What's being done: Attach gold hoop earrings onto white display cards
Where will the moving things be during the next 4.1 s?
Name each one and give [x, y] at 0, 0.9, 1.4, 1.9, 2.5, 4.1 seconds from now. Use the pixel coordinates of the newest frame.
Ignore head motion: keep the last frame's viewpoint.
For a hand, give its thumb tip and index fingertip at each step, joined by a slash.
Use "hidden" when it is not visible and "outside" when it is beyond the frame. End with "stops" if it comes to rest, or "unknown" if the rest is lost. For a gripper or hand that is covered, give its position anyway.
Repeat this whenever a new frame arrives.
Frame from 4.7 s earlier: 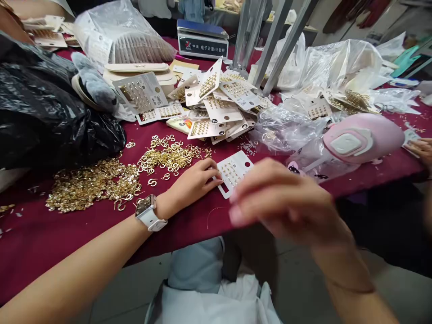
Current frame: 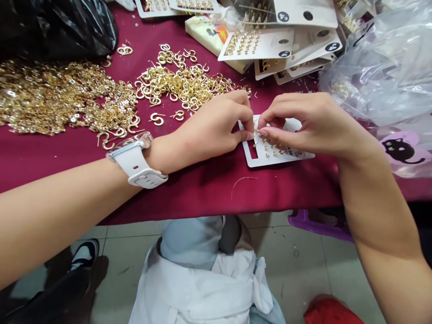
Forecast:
left hand: [252, 133]/[248, 136] [247, 135]/[247, 139] [249, 134]/[247, 138] [249, 134]/[246, 138] [250, 133]/[245, 140] [254, 143]/[247, 145]

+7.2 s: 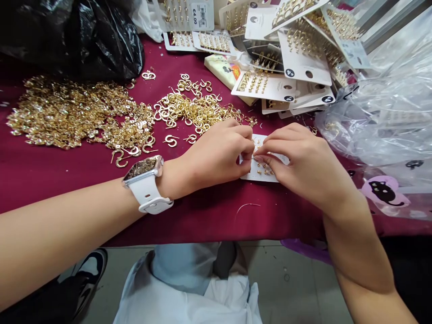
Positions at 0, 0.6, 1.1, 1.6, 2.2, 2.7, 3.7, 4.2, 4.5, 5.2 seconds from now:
white earring display card: [269, 159] [270, 159] [269, 164] [270, 166] [272, 168] [268, 167] [271, 169] [271, 171] stops
left hand: [246, 158]/[241, 165] [248, 154]/[242, 158] [242, 155]/[239, 160] [241, 154]/[238, 162] [240, 154]/[239, 162] [238, 154]/[239, 161] [234, 158]/[238, 164] [234, 157]/[237, 164] stops
right hand: [263, 152]/[258, 162] [259, 151]/[255, 157] [257, 157]/[253, 161] [256, 157]/[254, 163] [255, 157]/[254, 162] [251, 157]/[252, 160] [253, 160]/[254, 167] stops

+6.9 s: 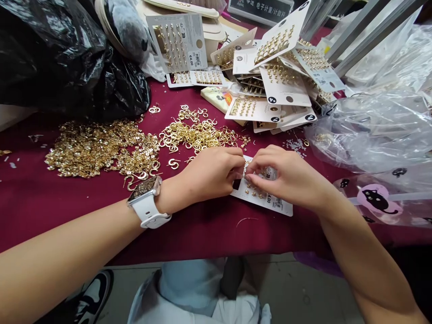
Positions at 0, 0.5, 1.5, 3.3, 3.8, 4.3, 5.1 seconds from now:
white earring display card: [264, 186] [265, 185] [268, 183] [265, 177] [265, 178] [267, 179] [269, 181]
left hand: [231, 172]/[234, 180] [232, 172]/[235, 179] [232, 172]/[234, 179] [248, 172]/[243, 168] [248, 169]/[241, 166] [251, 174]/[241, 173] [250, 176]/[243, 175]
right hand: [250, 174]/[249, 181] [252, 174]/[250, 181] [252, 167]/[252, 171] unknown

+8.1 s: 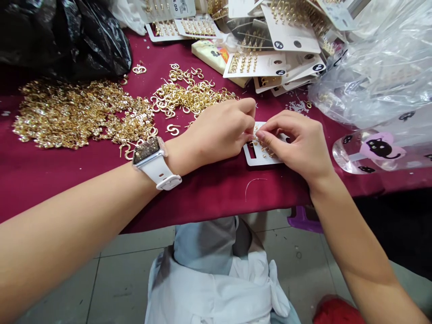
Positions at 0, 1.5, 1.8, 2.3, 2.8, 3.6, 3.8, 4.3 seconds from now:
left hand: [256, 135]/[246, 142] [249, 133]/[245, 139] stops

